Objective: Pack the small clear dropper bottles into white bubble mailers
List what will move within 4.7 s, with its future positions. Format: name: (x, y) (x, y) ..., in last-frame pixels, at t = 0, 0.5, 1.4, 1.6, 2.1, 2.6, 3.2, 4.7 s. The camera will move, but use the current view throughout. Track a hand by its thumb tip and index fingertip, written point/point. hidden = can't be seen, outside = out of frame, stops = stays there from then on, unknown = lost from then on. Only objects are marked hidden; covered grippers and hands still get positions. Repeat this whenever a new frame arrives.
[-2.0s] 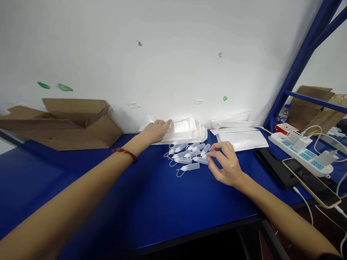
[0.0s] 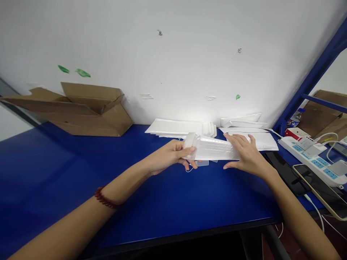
creased white bubble mailer: (218, 149) (223, 162) (220, 162) (220, 162) (225, 160) (227, 164) (230, 158) (235, 152)
left hand: (201, 149)/(201, 159) (206, 163)/(207, 166) (193, 160)/(197, 160) (194, 158)/(198, 158) (202, 163)/(206, 160) (214, 163)/(214, 165) (193, 166)/(192, 167) (194, 155)/(192, 156)
right hand: (223, 163)/(222, 135) (208, 187)/(203, 152) (247, 153)/(249, 158) (245, 157)/(247, 160) (252, 150)/(253, 154) (220, 184)/(214, 146) (228, 171)/(220, 144) (233, 161)/(227, 140)

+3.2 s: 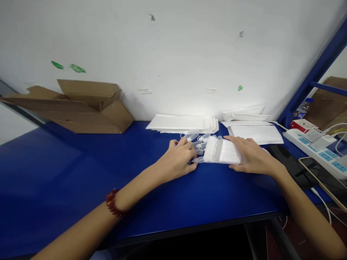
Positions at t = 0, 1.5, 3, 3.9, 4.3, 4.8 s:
creased white bubble mailer: (233, 152) (238, 146) (239, 143) (237, 158) (235, 160) (234, 159)
small clear dropper bottle: (198, 160) (198, 160) (195, 153) (206, 155) hidden hidden
left hand: (196, 161)/(194, 162) (196, 149)/(195, 151) (188, 151)/(187, 152) (208, 160)/(207, 161) (207, 159)/(206, 166) (209, 161)/(200, 172)
right hand: (231, 165)/(222, 138) (236, 155)/(230, 135) (238, 151)/(232, 132) (228, 167)/(215, 145) (225, 170)/(211, 148) (221, 169)/(211, 144)

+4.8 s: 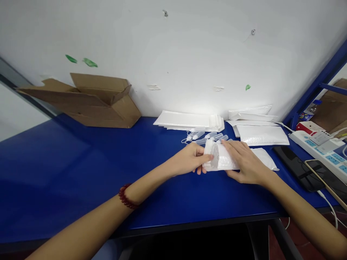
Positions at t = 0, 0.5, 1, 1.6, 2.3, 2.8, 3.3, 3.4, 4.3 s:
creased white bubble mailer: (241, 157) (243, 162) (242, 171) (238, 176) (247, 174) (252, 169) (266, 167) (275, 160) (263, 135)
left hand: (216, 159)/(208, 170) (222, 161)/(217, 162) (216, 177)/(215, 176) (203, 177)/(191, 184) (208, 191)/(205, 195) (216, 186)/(217, 181) (225, 174)/(226, 181) (234, 160)/(230, 170) (192, 119)/(192, 120)
right hand: (227, 167)/(219, 143) (223, 173)/(211, 153) (216, 188)/(207, 164) (214, 194)/(208, 182) (211, 196)/(212, 194) (219, 189)/(219, 190) (232, 176)/(226, 175) (242, 160)/(233, 156) (253, 142)/(254, 128)

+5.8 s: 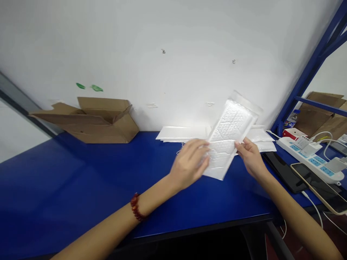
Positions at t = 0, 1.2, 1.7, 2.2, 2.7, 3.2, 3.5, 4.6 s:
white bubble mailer: (230, 137) (232, 166) (230, 159) (230, 159) (233, 157) (232, 159) stops
small clear dropper bottle: hidden (189, 146) (190, 145) (189, 144) (192, 138) (202, 154) hidden hidden
left hand: (207, 155)/(211, 152) (210, 170)/(208, 170) (192, 144)/(192, 153) (184, 146)/(186, 147) (187, 140)/(186, 135) (200, 154)/(201, 153) (200, 155)/(202, 158) (183, 153)/(182, 154)
right hand: (234, 141)/(229, 138) (216, 179)/(210, 152) (223, 166)/(216, 150) (224, 165)/(218, 150) (225, 163)/(221, 148) (223, 164)/(218, 150) (222, 166)/(216, 151) (222, 167)/(215, 154)

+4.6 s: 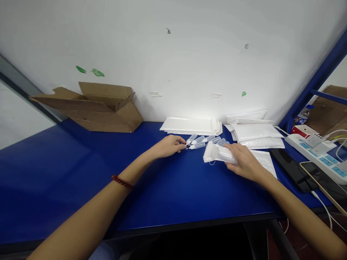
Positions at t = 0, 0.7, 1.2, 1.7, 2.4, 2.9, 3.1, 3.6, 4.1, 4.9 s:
white bubble mailer: (239, 157) (239, 159) (238, 161) (239, 162) (241, 158) (242, 158) (242, 158) (243, 164) (244, 164) (237, 163)
small clear dropper bottle: (191, 139) (189, 142) (210, 160) hidden hidden hidden hidden hidden hidden hidden
small clear dropper bottle: (198, 140) (198, 140) (198, 140) (198, 140) (195, 140) (198, 134) (209, 157) hidden hidden hidden
left hand: (188, 146)/(187, 147) (184, 148)/(176, 152) (205, 164)/(200, 167) (214, 166)/(210, 176) (193, 145)/(187, 149) (189, 140)/(186, 145) (198, 159)/(194, 165) (216, 165)/(217, 168) (215, 165)/(222, 167) (208, 164)/(208, 160)
right hand: (228, 162)/(221, 148) (227, 163)/(221, 150) (225, 168)/(217, 154) (223, 172)/(215, 158) (227, 163)/(222, 150) (228, 162)/(223, 148) (228, 163)/(223, 148) (223, 168)/(215, 160) (223, 166)/(218, 157) (217, 177)/(213, 155)

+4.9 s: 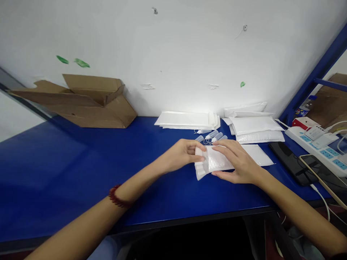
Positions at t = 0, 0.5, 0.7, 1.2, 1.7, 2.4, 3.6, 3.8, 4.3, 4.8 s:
white bubble mailer: (234, 158) (231, 160) (234, 160) (236, 159) (247, 154) (252, 124) (258, 118) stops
white bubble mailer: (185, 118) (185, 118) (185, 118) (185, 118) (185, 118) (185, 118) (191, 118) (192, 117) (210, 131) (207, 157)
left hand: (204, 159)/(205, 154) (199, 165)/(200, 159) (202, 157)/(200, 157) (202, 161)/(207, 165) (211, 164)/(214, 162) (236, 127)/(234, 132) (193, 124)/(191, 123) (191, 123)/(194, 122) (191, 124)/(196, 126) (185, 126)/(200, 133)
right hand: (214, 172)/(209, 150) (211, 182)/(205, 164) (210, 181)/(207, 167) (211, 176)/(206, 173) (219, 158)/(214, 159) (260, 118)/(261, 114) (249, 129)/(249, 121) (245, 130)/(245, 122) (238, 137)/(236, 124) (219, 156)/(207, 142)

